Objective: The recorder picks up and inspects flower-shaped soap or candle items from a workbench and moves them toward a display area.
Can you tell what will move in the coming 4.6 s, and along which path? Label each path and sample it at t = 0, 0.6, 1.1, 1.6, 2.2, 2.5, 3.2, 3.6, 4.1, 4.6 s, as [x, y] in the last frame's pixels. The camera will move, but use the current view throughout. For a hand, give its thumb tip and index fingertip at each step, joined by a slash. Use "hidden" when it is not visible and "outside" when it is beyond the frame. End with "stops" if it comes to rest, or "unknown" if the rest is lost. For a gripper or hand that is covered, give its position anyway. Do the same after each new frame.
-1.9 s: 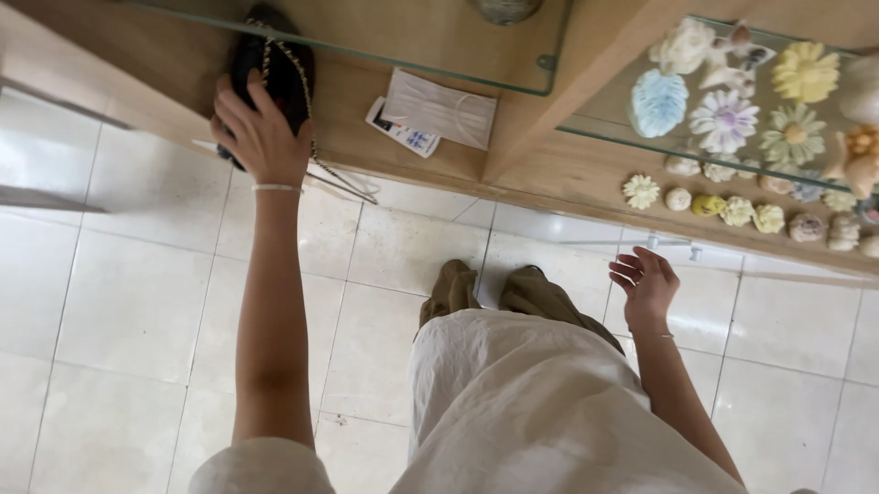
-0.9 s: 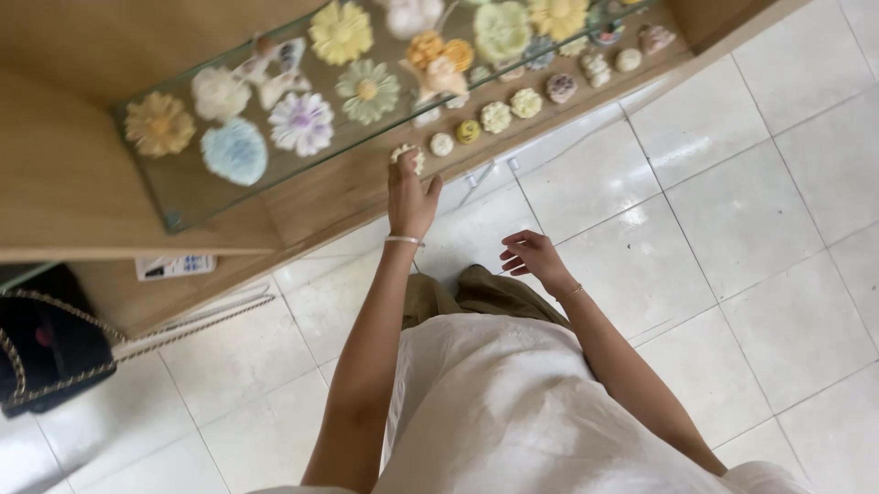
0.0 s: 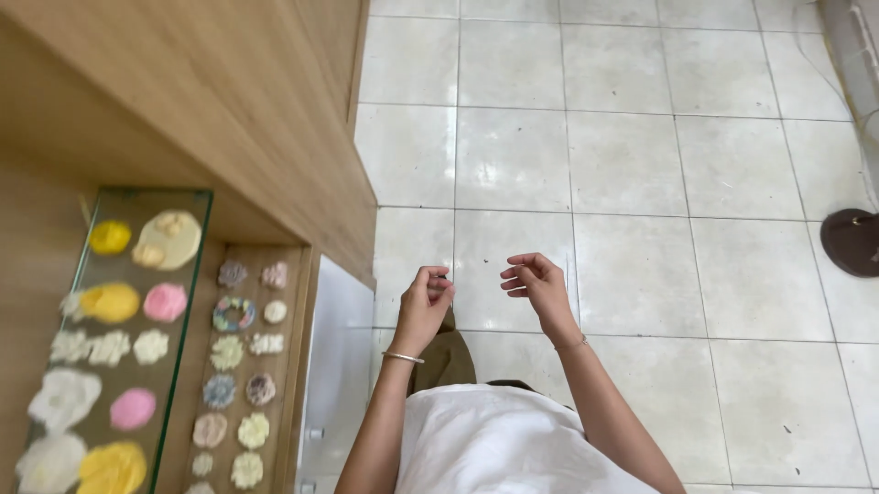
left hand: [451, 288]/[446, 274] [473, 41]/[472, 37] outside outside outside outside outside outside outside outside
right hand: [522, 266]/[509, 262] [535, 54]/[527, 53] outside outside outside outside outside outside outside outside

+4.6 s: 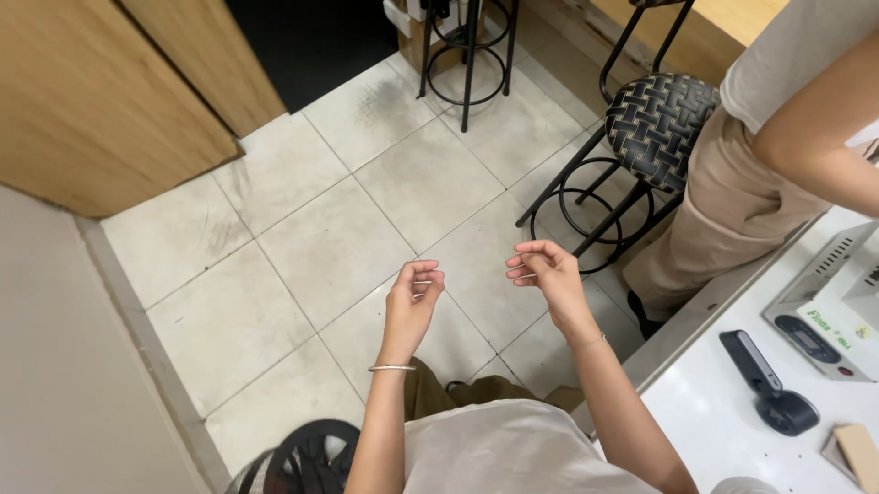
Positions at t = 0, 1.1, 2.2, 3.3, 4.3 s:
left hand: [438, 282]/[436, 265] outside outside outside outside
right hand: [527, 253]/[517, 249] outside outside outside outside

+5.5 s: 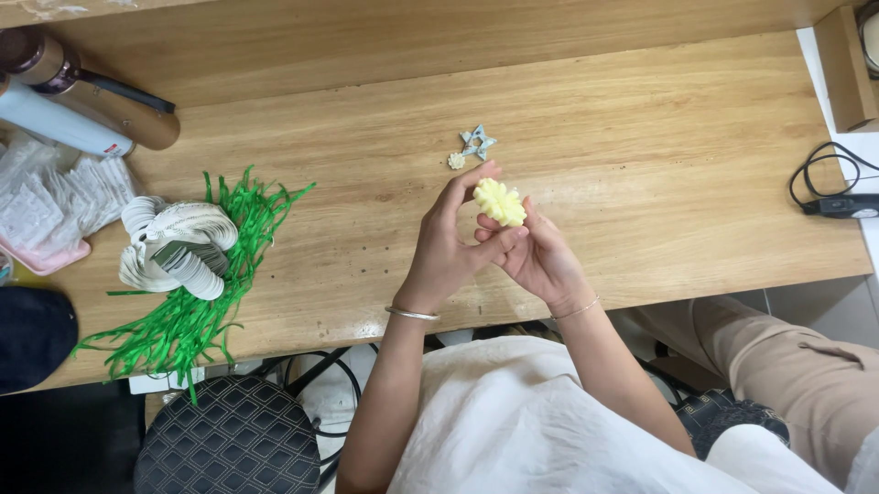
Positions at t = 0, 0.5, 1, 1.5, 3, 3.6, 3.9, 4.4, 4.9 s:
pale yellow daisy-shaped candle: [499, 202] [467, 180] [441, 197] [454, 193] [303, 442] outside outside outside outside
left hand: [522, 234]/[494, 165] [433, 172]/[483, 173] [412, 191]/[472, 182] [484, 209]/[407, 158] [367, 356]/[311, 348] outside outside outside outside
right hand: [537, 200]/[489, 197] [544, 194]/[502, 216] [538, 205]/[508, 216] [534, 199]/[487, 189] [394, 276]/[345, 286] outside outside outside outside

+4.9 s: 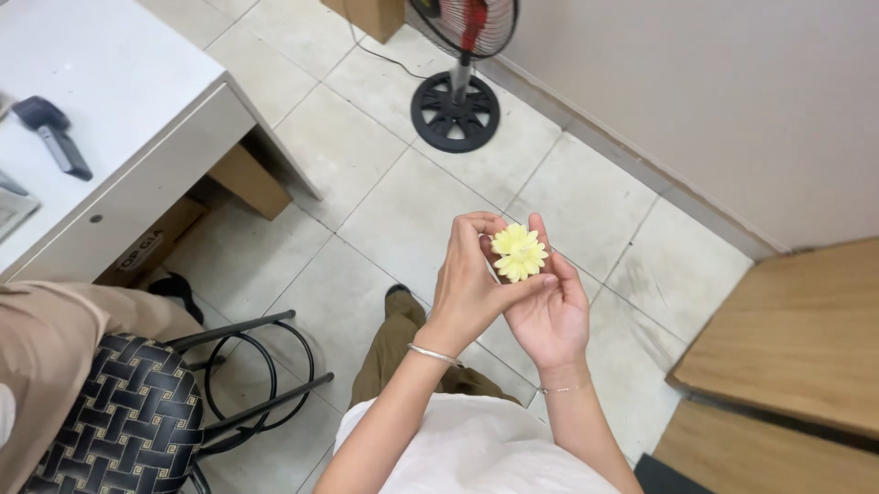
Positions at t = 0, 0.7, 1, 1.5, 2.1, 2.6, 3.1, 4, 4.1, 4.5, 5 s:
pale yellow daisy-shaped candle: [519, 252] outside outside outside outside outside outside outside outside outside outside
left hand: [550, 280]/[493, 228] outside outside outside outside outside outside outside outside outside outside
right hand: [557, 257]/[530, 216] outside outside outside outside outside outside outside outside outside outside

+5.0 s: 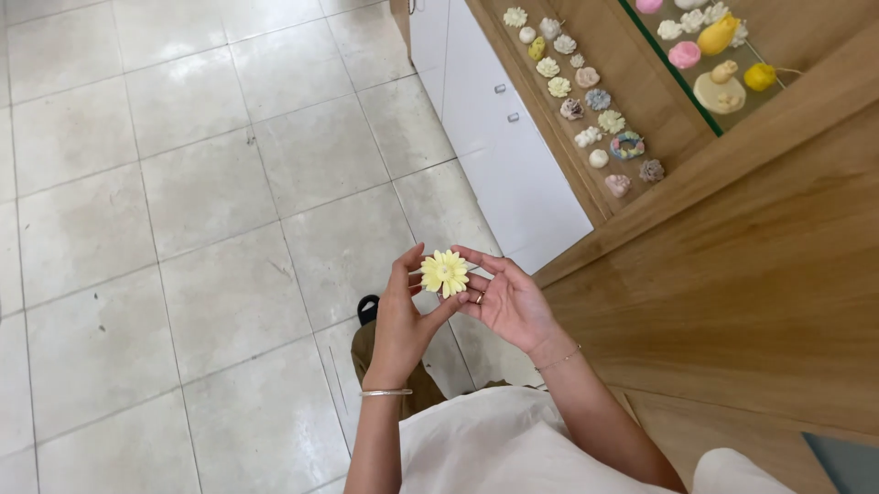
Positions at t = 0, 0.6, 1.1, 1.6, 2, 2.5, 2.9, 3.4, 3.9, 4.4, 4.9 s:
pale yellow daisy-shaped candle: [445, 272] [379, 14] outside outside outside [533, 4] [534, 13] [532, 10] outside hidden hidden
left hand: [464, 298]/[419, 245] [383, 60]/[380, 27] outside outside outside [522, 33]/[529, 33] [526, 40]/[536, 42] [524, 31]/[530, 24] [540, 63]/[557, 47] [509, 231]/[526, 243] [649, 454]/[657, 473]
right hand: [490, 258]/[453, 252] [429, 53]/[411, 49] outside outside outside outside/[467, 0] outside [464, 25]/[466, 22] [451, 114]/[460, 110] [446, 256]/[463, 260] [587, 492]/outside

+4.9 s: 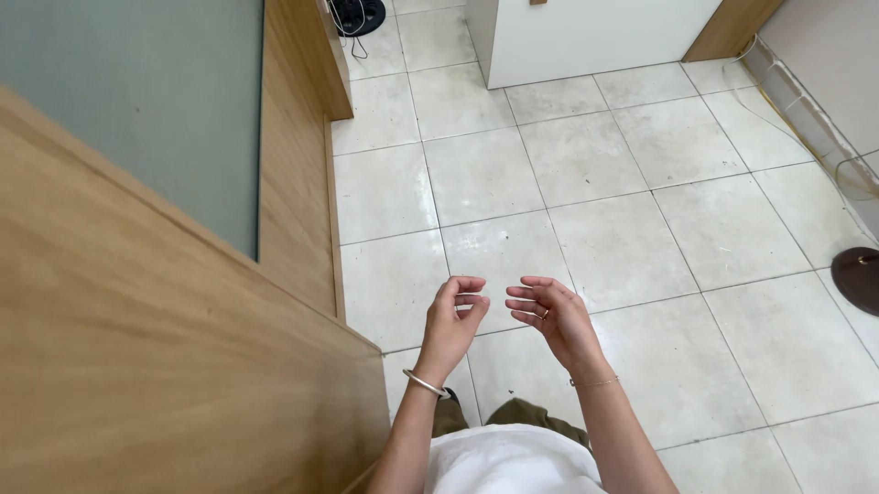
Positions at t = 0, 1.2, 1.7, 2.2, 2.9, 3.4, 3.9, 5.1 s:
left hand: [487, 301]/[481, 287] outside outside outside outside outside outside outside
right hand: [541, 286]/[523, 281] outside outside outside outside outside outside outside

